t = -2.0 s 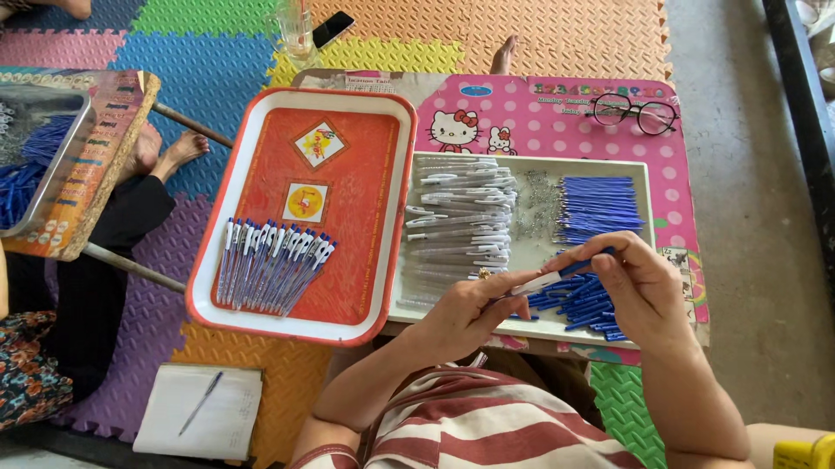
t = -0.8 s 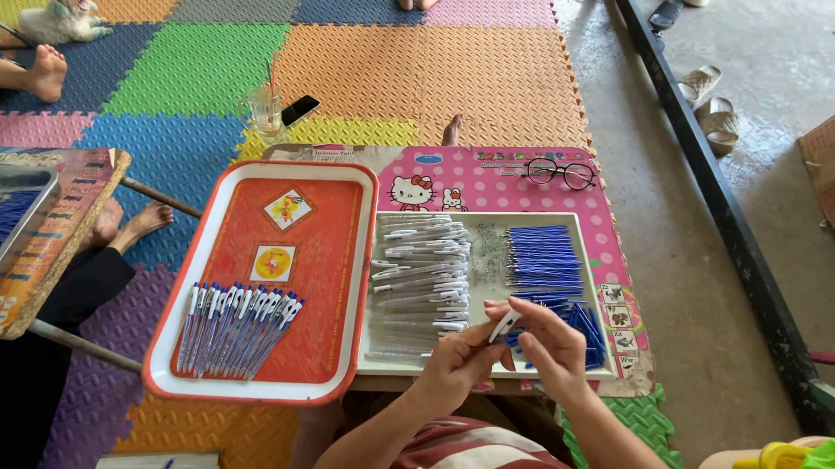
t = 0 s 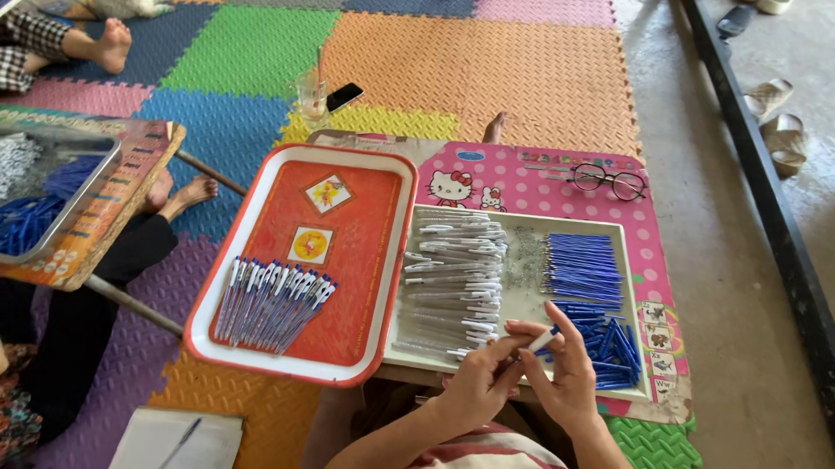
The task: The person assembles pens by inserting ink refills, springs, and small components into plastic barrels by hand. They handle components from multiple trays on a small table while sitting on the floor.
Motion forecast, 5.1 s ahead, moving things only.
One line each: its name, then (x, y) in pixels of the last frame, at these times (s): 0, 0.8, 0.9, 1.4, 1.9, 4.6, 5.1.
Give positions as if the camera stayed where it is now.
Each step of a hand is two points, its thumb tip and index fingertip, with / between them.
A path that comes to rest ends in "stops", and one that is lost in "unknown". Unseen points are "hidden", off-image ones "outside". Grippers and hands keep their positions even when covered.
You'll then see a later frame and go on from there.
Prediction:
clear pen barrel with white clip: (536, 344) (537, 367) (534, 370) (531, 379) (531, 382) hidden hidden
left hand: (527, 362)/(541, 335) (523, 380)/(538, 353) (514, 383)/(530, 356) (515, 392)/(526, 363) (514, 396)/(531, 370) (326, 308)/(290, 277) (367, 288)/(353, 256)
right hand: (526, 354)/(547, 305) (577, 345)/(524, 345) (565, 351)/(516, 364) (563, 375)/(523, 347) (545, 379)/(529, 349) unknown

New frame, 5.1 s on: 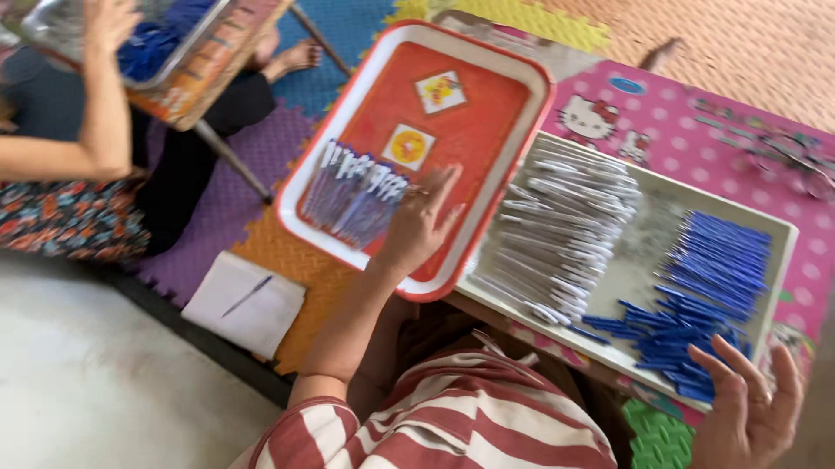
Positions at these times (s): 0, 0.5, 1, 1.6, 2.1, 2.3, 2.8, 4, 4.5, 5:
thin blue ink refill: hidden hidden hidden (766, 277) (739, 361) (693, 338) (681, 338) (694, 342) (679, 338) (669, 342)
small metal spring: hidden hidden hidden hidden (598, 269) (596, 276) (602, 285) hidden hidden hidden
left hand: (461, 207)/(458, 169) (629, 244)/(679, 219) (633, 239)/(638, 246) (659, 226)/(672, 215) (574, 256)/(577, 251) (579, 268)/(582, 263) (589, 279)/(593, 273) (548, 276)/(560, 276) (568, 308)/(578, 301) (574, 322)/(588, 323)
right hand: (736, 373)/(775, 348) (785, 394)/(786, 361) (724, 281)/(713, 282) (751, 299)/(755, 282) (710, 350)/(717, 341) (684, 335)/(690, 334) (668, 332)/(670, 331) (694, 349)/(695, 340) (678, 342)/(680, 332) (653, 339)/(652, 331)

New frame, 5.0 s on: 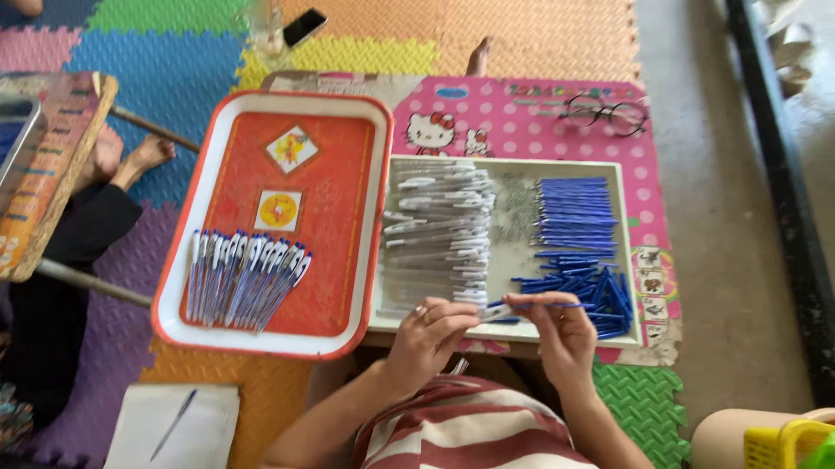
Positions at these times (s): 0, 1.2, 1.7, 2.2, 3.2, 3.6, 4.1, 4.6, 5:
clear pen barrel with white clip: (480, 314) (453, 334) (428, 328) (421, 324) (507, 268) (525, 296) (540, 313) (543, 314) (541, 307)
blue pen plunger: hidden hidden hidden hidden (522, 293) (600, 285) (597, 287) (584, 288) (573, 277)
left hand: (467, 325)/(478, 321) (450, 343)/(456, 320) (425, 337)/(428, 316) (418, 334)/(420, 315) (514, 289)/(507, 257) (520, 323)/(526, 291) (531, 336)/(542, 306) stops
right hand: (538, 309)/(535, 302) (565, 307)/(559, 278) (576, 298)/(571, 289) (577, 289)/(571, 280) (524, 319)/(527, 284) (626, 287)/(610, 275) (615, 281)/(608, 271) (589, 274)/(586, 274) (566, 269)/(568, 276)

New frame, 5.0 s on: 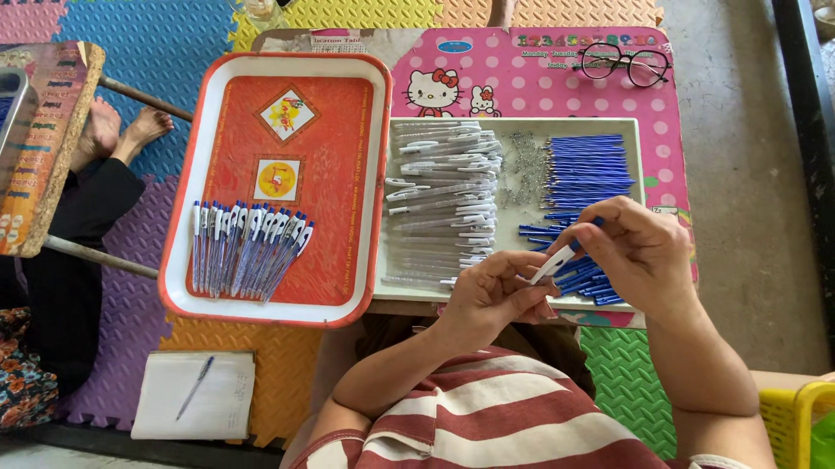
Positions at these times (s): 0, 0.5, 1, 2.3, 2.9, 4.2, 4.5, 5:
clear pen barrel with white clip: (551, 266) (543, 257) (545, 255) (529, 267) (523, 263) (539, 298) (445, 281) (309, 244)
left hand: (541, 297)/(549, 263) (539, 289)/(546, 254) (538, 297)/(565, 267) (526, 288)/(540, 264) (520, 287)/(532, 265) (528, 318)/(539, 299) (446, 287)/(457, 258) (305, 257)/(290, 237)
right hand: (578, 225)/(580, 232) (564, 222)/(561, 227) (599, 225)/(556, 185) (570, 243)/(492, 227) (514, 267)/(478, 230) (505, 304)/(494, 271) (524, 303)/(519, 245) (552, 280)/(547, 240)

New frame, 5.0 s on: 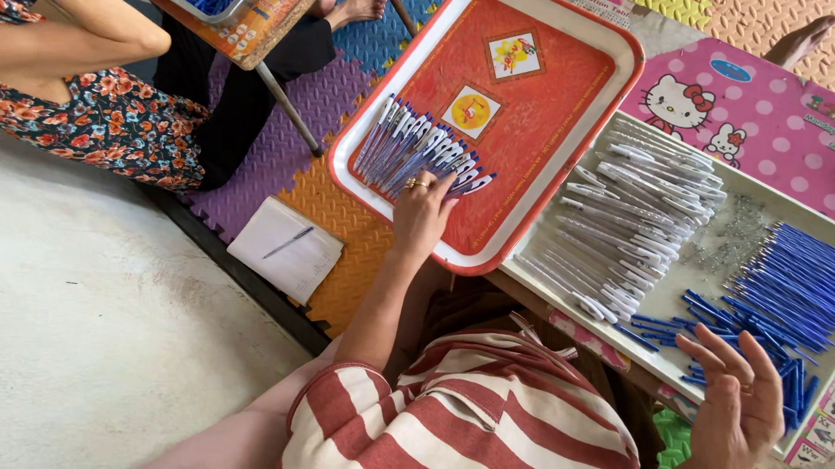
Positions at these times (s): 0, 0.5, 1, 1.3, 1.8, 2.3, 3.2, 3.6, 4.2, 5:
thin blue ink refill: hidden hidden hidden hidden hidden hidden (823, 329) (815, 329) (812, 357) (829, 366)
left hand: (453, 200)/(453, 176) (524, 203)/(532, 186) (696, 253)/(706, 257) (689, 249)/(700, 253) (733, 247)/(738, 240) (726, 247)/(735, 238) (739, 243)/(740, 235) (754, 234)/(762, 231) (767, 247)/(768, 239) (672, 277)/(676, 266)
right hand: (725, 376)/(740, 334) (774, 396)/(785, 368) (789, 402)/(788, 379) (817, 409)/(814, 384) (806, 329)/(807, 321) (813, 326)/(815, 322) (813, 358)/(808, 346) (804, 370)/(800, 355) (803, 373)/(813, 363) (826, 378)/(833, 370)

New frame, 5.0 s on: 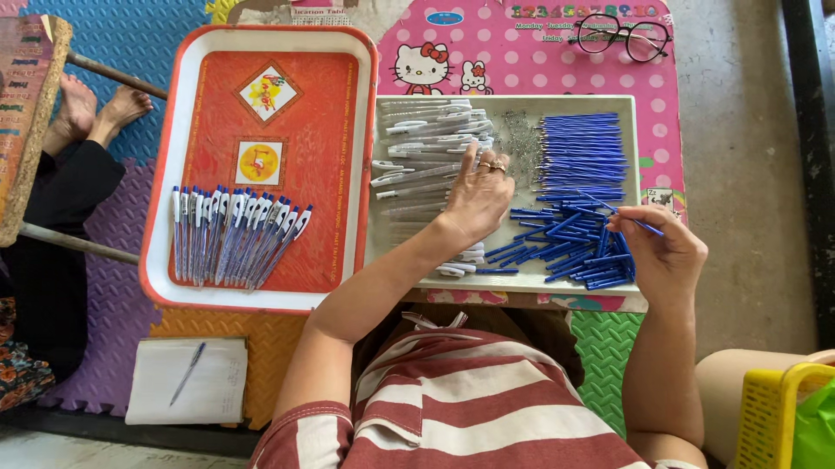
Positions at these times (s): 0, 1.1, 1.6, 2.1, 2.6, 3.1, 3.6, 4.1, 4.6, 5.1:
thin blue ink refill: (620, 212) (587, 245) (546, 256) (564, 255) (539, 258) (528, 266) (533, 270) (519, 274) (495, 278) hidden
clear pen barrel with white clip: hidden hidden hidden (449, 269) (451, 265) (461, 269) (473, 284) (473, 298) (474, 291) (454, 277)
left hand: (505, 202)/(502, 192) (521, 258)/(525, 250) (475, 261)/(478, 237) (446, 270)/(444, 270) (439, 270)/(444, 260) (451, 276)/(457, 266) (460, 293)/(467, 283) (470, 308)/(474, 294) (472, 303)/(473, 287) (451, 292)/(452, 275)
right hand: (623, 222)/(623, 214) (608, 246)/(596, 239) (560, 258)/(549, 248) (589, 254)/(577, 245) (563, 258)/(551, 251) (548, 266)/(538, 259) (541, 273)/(529, 268) (519, 276)/(502, 281) (494, 285)/(493, 254) (562, 268)/(559, 249)

